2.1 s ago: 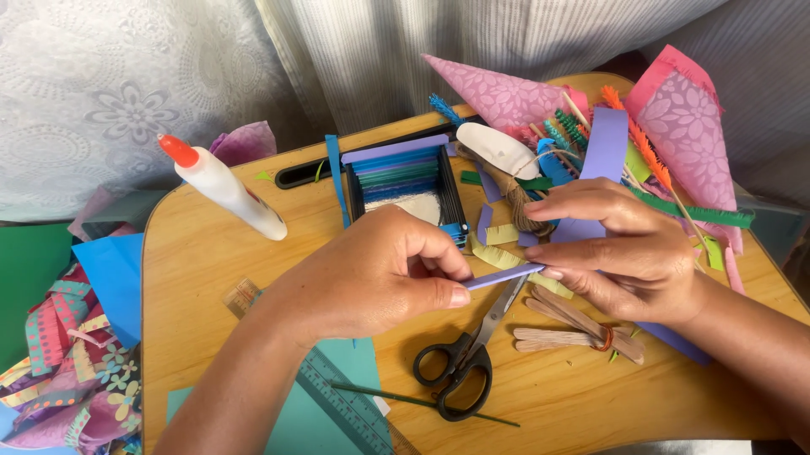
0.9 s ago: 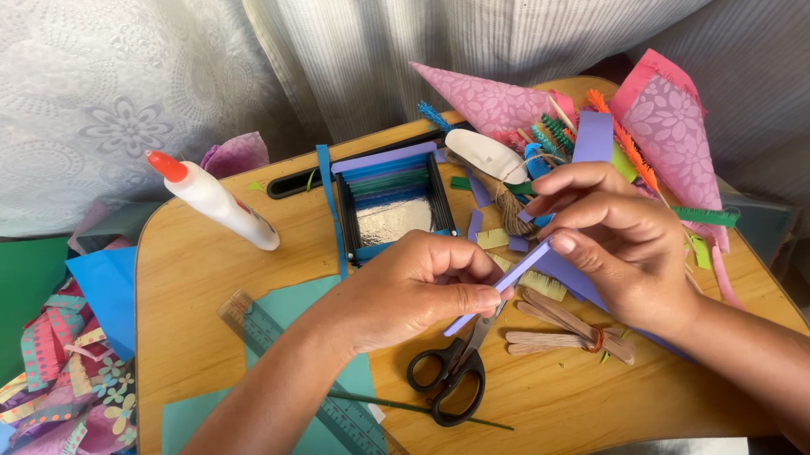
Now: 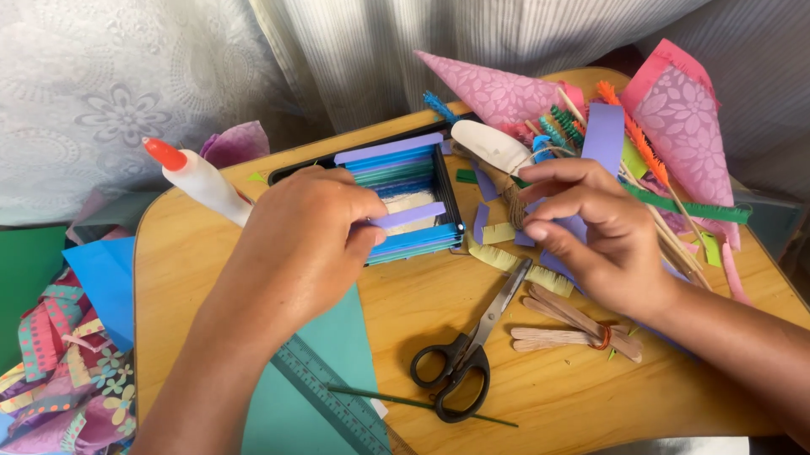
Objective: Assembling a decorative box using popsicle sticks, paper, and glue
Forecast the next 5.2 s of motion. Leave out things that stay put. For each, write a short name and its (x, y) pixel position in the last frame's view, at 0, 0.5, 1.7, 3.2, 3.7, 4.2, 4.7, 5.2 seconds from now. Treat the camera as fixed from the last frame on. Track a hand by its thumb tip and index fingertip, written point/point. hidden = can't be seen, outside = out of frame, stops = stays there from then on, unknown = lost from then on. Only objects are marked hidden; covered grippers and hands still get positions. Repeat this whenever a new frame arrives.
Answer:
purple paper-covered popsicle stick: (395, 220) (418, 229) (416, 231) (419, 232) (419, 232) (432, 228) (468, 253) (475, 262)
left hand: (377, 230)/(360, 247) (399, 241)/(386, 253) (397, 240)/(393, 246) (402, 241)/(392, 248) (404, 240)/(396, 248) (401, 223)/(391, 247) (445, 252)/(443, 269) (453, 257)/(430, 280)
right hand: (534, 228)/(531, 223) (507, 243)/(498, 228) (496, 256)/(479, 218) (496, 259)/(475, 225) (496, 259)/(475, 226) (511, 240)/(499, 204) (531, 247)/(518, 241) (527, 259)/(523, 252)

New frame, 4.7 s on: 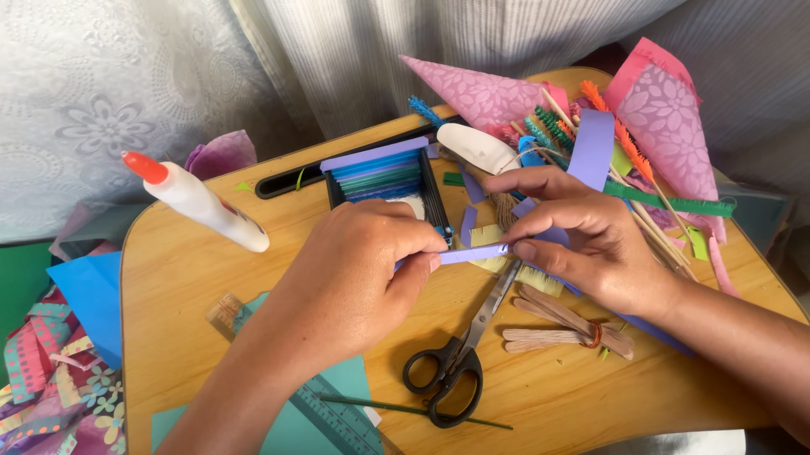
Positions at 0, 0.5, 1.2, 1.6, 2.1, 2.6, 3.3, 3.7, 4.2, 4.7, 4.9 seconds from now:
purple paper-covered popsicle stick: (456, 257) (462, 265) (465, 266) (457, 259) (460, 263) (462, 264) (495, 248) (476, 240) (474, 253) (486, 254) (488, 257)
left hand: (432, 257)/(431, 274) (440, 261)/(418, 285) (448, 264)/(429, 283) (434, 257)/(420, 275) (441, 260)/(422, 280) (442, 262)/(428, 279) (440, 253)/(454, 289) (417, 255)/(435, 262) (445, 253)/(448, 263) (459, 259)/(457, 269) (461, 264)/(462, 271)
right hand: (518, 248)/(505, 243) (514, 261)/(510, 254) (516, 259)/(513, 258) (520, 255)/(504, 250) (516, 262)/(510, 257) (516, 260)/(512, 256) (523, 241)/(518, 240) (539, 228)/(523, 217) (534, 248)/(525, 238) (538, 235)/(535, 228) (541, 235)/(537, 228)

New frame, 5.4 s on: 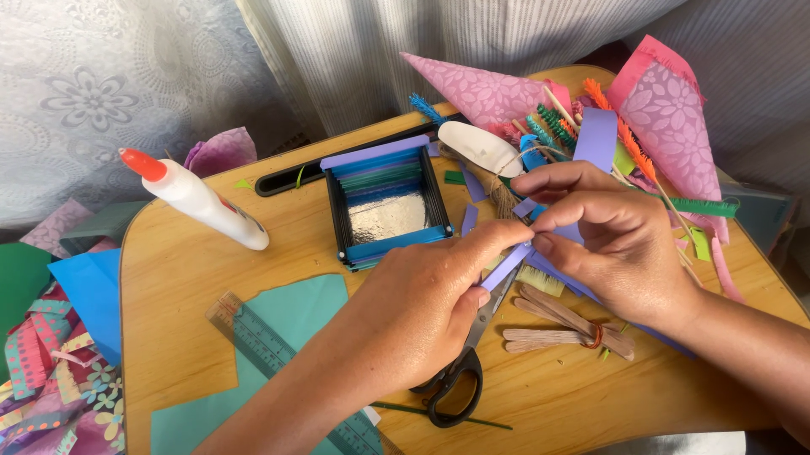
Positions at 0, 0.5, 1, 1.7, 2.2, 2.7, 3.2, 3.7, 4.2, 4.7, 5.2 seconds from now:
purple paper-covered popsicle stick: (499, 273) (498, 265) (493, 267) (497, 269) (497, 270) (500, 272) (503, 275) (505, 276) (484, 330) (482, 334) (485, 317)
left hand: (477, 296)/(528, 232) (479, 287)/(533, 215) (471, 276)/(524, 210) (480, 281)/(527, 210) (484, 284)/(527, 213) (484, 286)/(528, 216) (487, 289)/(533, 225) (485, 291)/(534, 225) (496, 270)/(494, 292) (496, 276)/(492, 290) (506, 250)/(492, 285)
right hand: (536, 238)/(533, 231) (543, 238)/(528, 217) (612, 217)/(594, 235) (552, 212)/(557, 220) (553, 197)/(543, 213) (544, 223)/(527, 229) (538, 231)/(530, 235) (541, 234)/(533, 237) (520, 274)/(508, 278) (515, 278)/(507, 287) (532, 261)/(523, 263)

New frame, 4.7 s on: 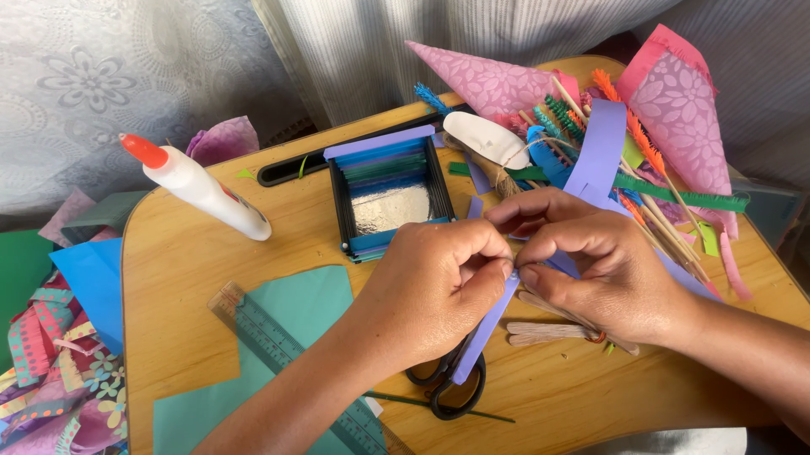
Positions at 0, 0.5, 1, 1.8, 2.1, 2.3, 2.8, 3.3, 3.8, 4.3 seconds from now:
purple paper-covered popsicle stick: (486, 327) (489, 310) (504, 242) (502, 255) (495, 247) (491, 251) (493, 246) (496, 236) (495, 235) (481, 224)
left hand: (501, 269)/(497, 282) (512, 242)/(497, 277) (494, 254)/(510, 263) (502, 261)/(518, 249) (493, 254)/(506, 237) (492, 254)/(505, 236) (492, 254)/(503, 236) (481, 251)/(495, 231) (491, 246)/(504, 231) (485, 232)/(492, 215)
right hand: (520, 271)/(512, 280) (538, 254)/(528, 256) (544, 239)/(528, 197) (538, 252)/(533, 225) (567, 243)/(542, 230) (558, 239)/(525, 232) (536, 223)/(524, 221) (573, 218)/(547, 215) (578, 244)/(539, 187) (553, 230)/(513, 202)

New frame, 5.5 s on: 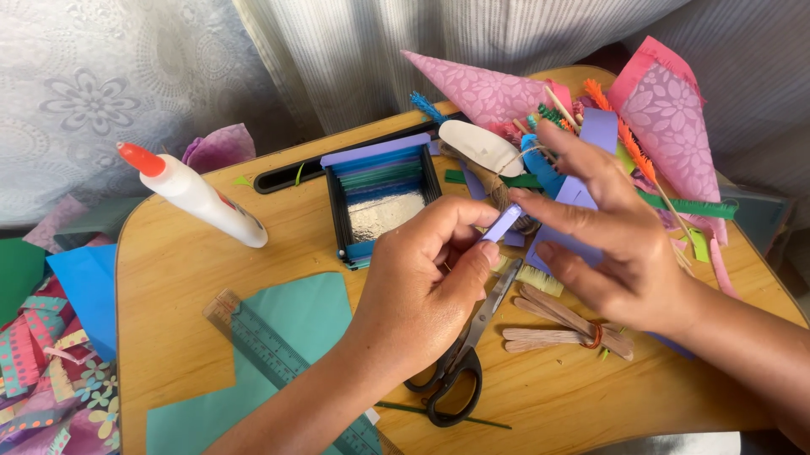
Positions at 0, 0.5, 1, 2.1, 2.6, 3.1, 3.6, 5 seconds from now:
purple paper-covered popsicle stick: (492, 235) (490, 237) (480, 237) (509, 256) (492, 229) (403, 217) (424, 229) (425, 230)
left hand: (494, 248)/(502, 232) (488, 251)/(499, 240) (480, 246)/(492, 237) (506, 267)/(522, 262) (481, 240)/(497, 238) (397, 225)/(416, 206) (409, 235)/(423, 228) (409, 237)/(421, 235)
right hand: (545, 244)/(519, 199) (522, 227)/(510, 203) (504, 206)/(513, 207) (542, 245)/(535, 231) (543, 235)/(540, 205) (508, 237)/(499, 205) (494, 239)/(484, 205) (485, 259)/(464, 221)

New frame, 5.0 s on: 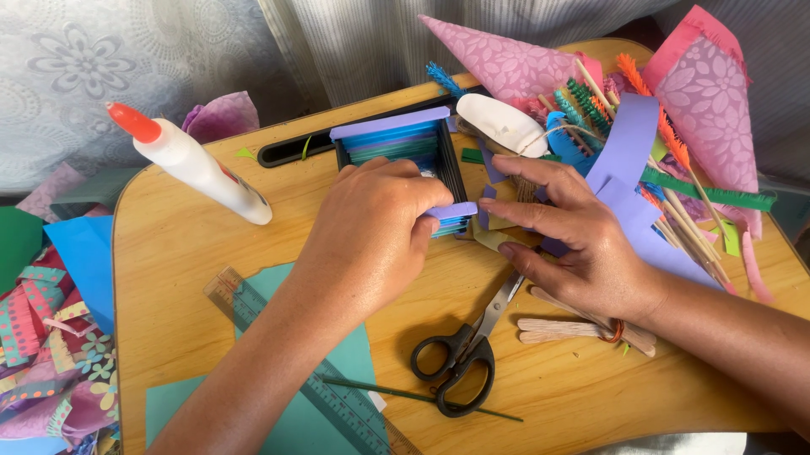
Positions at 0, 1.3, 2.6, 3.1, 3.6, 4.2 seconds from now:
purple paper-covered popsicle stick: (440, 212) (402, 219) (409, 221) (405, 224) (416, 222) (416, 222)
left hand: (423, 220)/(436, 217) (326, 240)/(324, 214) (360, 250)/(346, 231) (361, 248)/(347, 236) (359, 252)/(344, 237) (360, 252)/(340, 238)
right hand: (504, 245)/(484, 205) (413, 254)/(392, 200) (398, 239)/(391, 217) (389, 238)/(391, 219) (469, 166)/(447, 90) (512, 204)/(503, 169)

